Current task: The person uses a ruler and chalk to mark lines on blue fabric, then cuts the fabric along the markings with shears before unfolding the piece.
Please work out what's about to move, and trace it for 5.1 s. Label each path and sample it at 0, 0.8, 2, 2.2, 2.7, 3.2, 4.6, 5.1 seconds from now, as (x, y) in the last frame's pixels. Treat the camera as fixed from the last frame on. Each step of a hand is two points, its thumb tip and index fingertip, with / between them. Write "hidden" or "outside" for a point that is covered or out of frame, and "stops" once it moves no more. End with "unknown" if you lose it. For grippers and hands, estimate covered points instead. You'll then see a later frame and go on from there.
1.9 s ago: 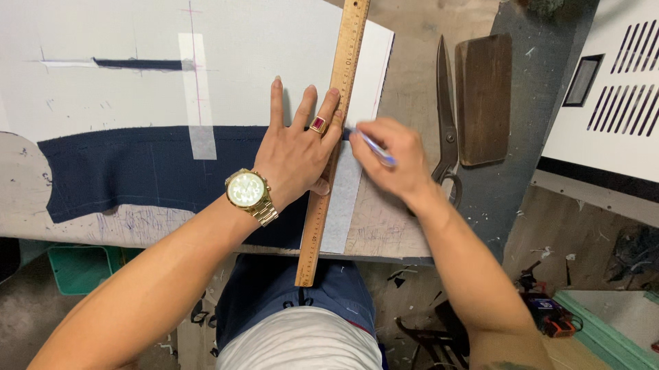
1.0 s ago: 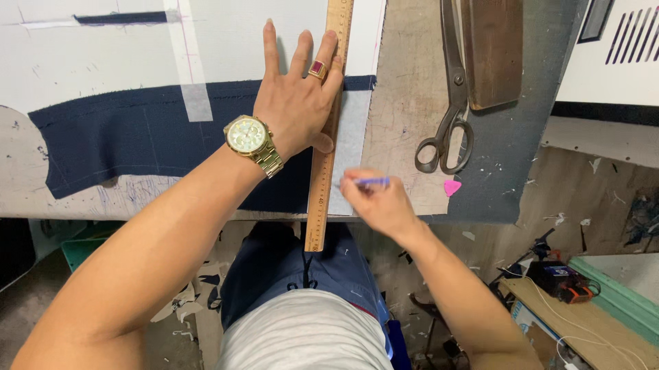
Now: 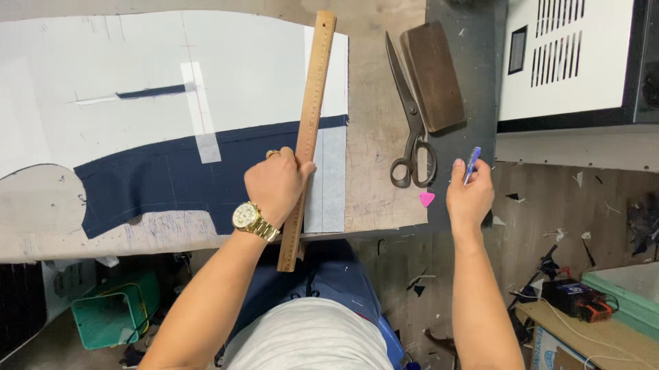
wooden ruler: (307, 141) hidden (14, 307) stops
blue ballpoint pen: (472, 166) (459, 176) stops
large tailor's shears: (411, 113) (420, 115) (347, 293) (346, 289) (344, 281) stops
navy and white fabric garment panel: (204, 131) (204, 131) (204, 131) (210, 141) (210, 152) (215, 159) (217, 166) (218, 167)
left hand: (314, 166)/(287, 169) outside (328, 240)/(322, 221) (324, 227)/(328, 227) (322, 228)/(330, 231) (331, 233)/(335, 234) stops
right hand: (457, 164)/(469, 167) (404, 169)/(415, 158) (353, 335)/(336, 317) (345, 330)/(335, 314) (333, 321)/(333, 308) (333, 319)/(337, 306) (326, 319)/(333, 311) (324, 318)/(331, 313)

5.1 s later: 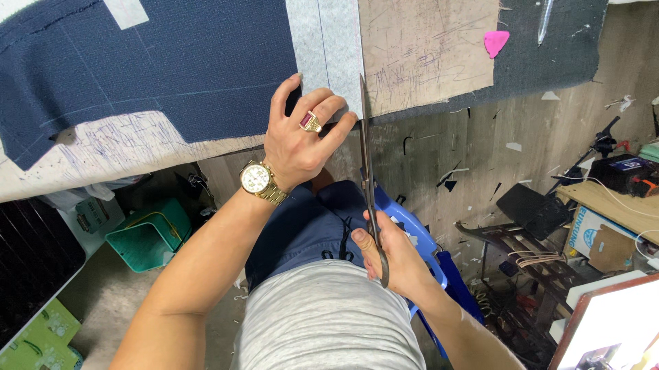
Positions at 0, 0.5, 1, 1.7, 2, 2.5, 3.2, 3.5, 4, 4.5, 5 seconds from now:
large tailor's shears: (368, 185) (369, 171) (369, 159) (367, 161) (367, 139) (366, 139) (366, 108) (365, 111) (362, 84) (362, 74) (363, 74)
navy and white fabric garment panel: (175, 51) (165, 36) (157, 32) (149, 11) (147, 1) outside outside outside outside outside outside
right hand: (352, 231)/(360, 223) (360, 221)/(360, 211) (351, 206)/(357, 198) (352, 206)/(355, 199) (351, 193)/(356, 182) (348, 192)/(353, 184) (344, 165)/(351, 158) (345, 165)/(351, 161) (343, 142)/(347, 145) (334, 129)/(345, 143) (333, 132)/(344, 144)

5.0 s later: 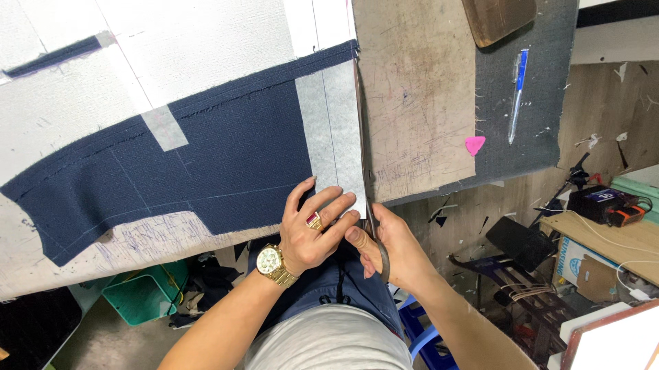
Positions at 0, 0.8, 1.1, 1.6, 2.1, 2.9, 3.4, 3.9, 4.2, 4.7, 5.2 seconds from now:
large tailor's shears: (367, 174) (366, 176) (367, 163) (361, 139) (361, 138) (360, 127) (361, 129) (360, 104) (360, 99) (358, 81) (357, 73)
navy and white fabric garment panel: (180, 109) (160, 100) (158, 89) (157, 89) (160, 87) stops
left hand: (351, 222)/(358, 214) (331, 156)/(298, 111) (339, 145)/(338, 133) stops
right hand: (344, 226)/(352, 230) (365, 228)/(359, 221) (364, 217)/(356, 203) (347, 196)/(349, 180) (346, 189)/(348, 186) (344, 182)/(349, 173) (340, 180)/(346, 175) (340, 158)/(344, 158) (337, 150)/(341, 161) (338, 133)/(342, 148) (336, 120)/(344, 145)

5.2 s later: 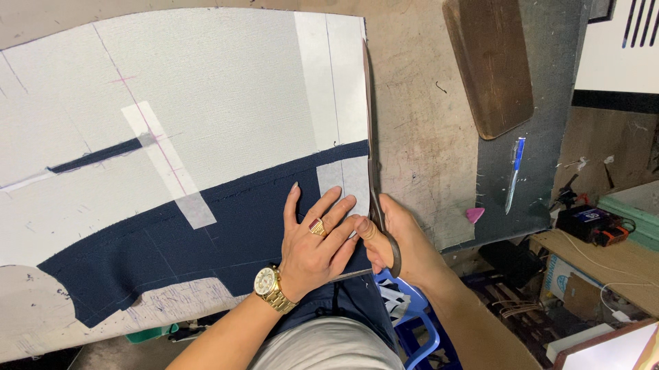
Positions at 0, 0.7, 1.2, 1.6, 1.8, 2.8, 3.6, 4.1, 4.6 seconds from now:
large tailor's shears: (373, 164) (371, 148) (372, 147) (371, 139) (371, 140) (396, 204) (372, 140) (429, 170) (488, 268)
navy and white fabric garment panel: (196, 180) (196, 178) (197, 178) (198, 177) (198, 177) (191, 195) (183, 188) (187, 188) (195, 207)
thin white fabric strip: hidden hidden hidden hidden hidden (409, 125) (409, 125) (422, 121) (454, 294)
left hand: (357, 233)/(360, 219) (357, 232)/(363, 218) (357, 232)/(363, 218) (356, 233)/(360, 222) (356, 232)/(360, 222) (357, 231)/(353, 231) (355, 236)/(350, 234) (364, 225)/(367, 209) (428, 345)/(427, 325)
right hand: (354, 211)/(359, 225) (354, 198)/(355, 211) (355, 196)/(357, 211) (351, 188)/(354, 202) (351, 187)/(356, 204) (410, 249)/(384, 252) (364, 183)/(361, 197) (410, 211)/(403, 224) (467, 317)/(454, 295)

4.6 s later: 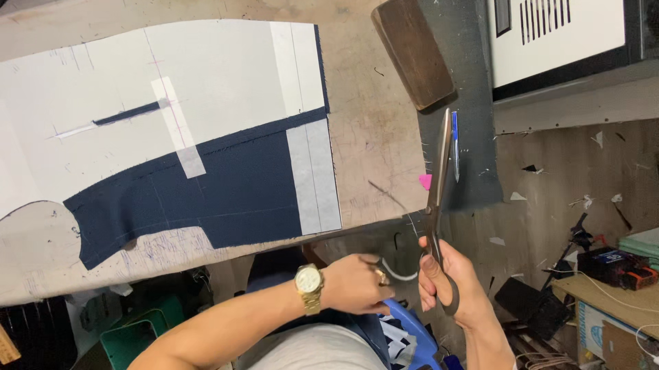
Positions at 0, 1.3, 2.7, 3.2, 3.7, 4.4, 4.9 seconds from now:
large tailor's shears: (436, 211) (370, 299) (352, 276) (350, 273) (349, 273) (350, 270) (346, 248)
navy and white fabric garment panel: (187, 141) (196, 161) (207, 167) (207, 170) (206, 171) (206, 163) (204, 163)
left hand: (391, 296)/(389, 277) (324, 240)/(320, 229) (323, 229)/(333, 228) stops
right hand: (418, 253)/(413, 247) (396, 347)/(371, 333) (344, 323)/(347, 306) (342, 322)/(345, 306) (340, 324)/(343, 307) (342, 314)/(341, 302) (330, 291)/(339, 280)

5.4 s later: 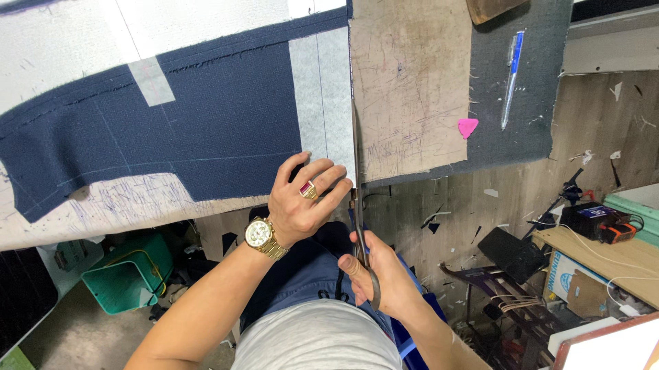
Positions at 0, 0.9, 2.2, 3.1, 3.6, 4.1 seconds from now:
large tailor's shears: (357, 206) (358, 170) (356, 145) (353, 109) (355, 100) (355, 102)
navy and white fabric garment panel: (175, 84) (166, 64) (165, 52) (159, 44) (163, 46) (166, 48)
left hand: (336, 187)/(347, 182) (335, 180)/(344, 179) (328, 187)/(335, 183) (326, 189)/(329, 184) stops
right hand: (338, 255)/(345, 246) (338, 225)/(341, 216) (334, 199)/(335, 192) (340, 164)/(340, 178) (334, 155)/(336, 164) (334, 149)/(337, 163)

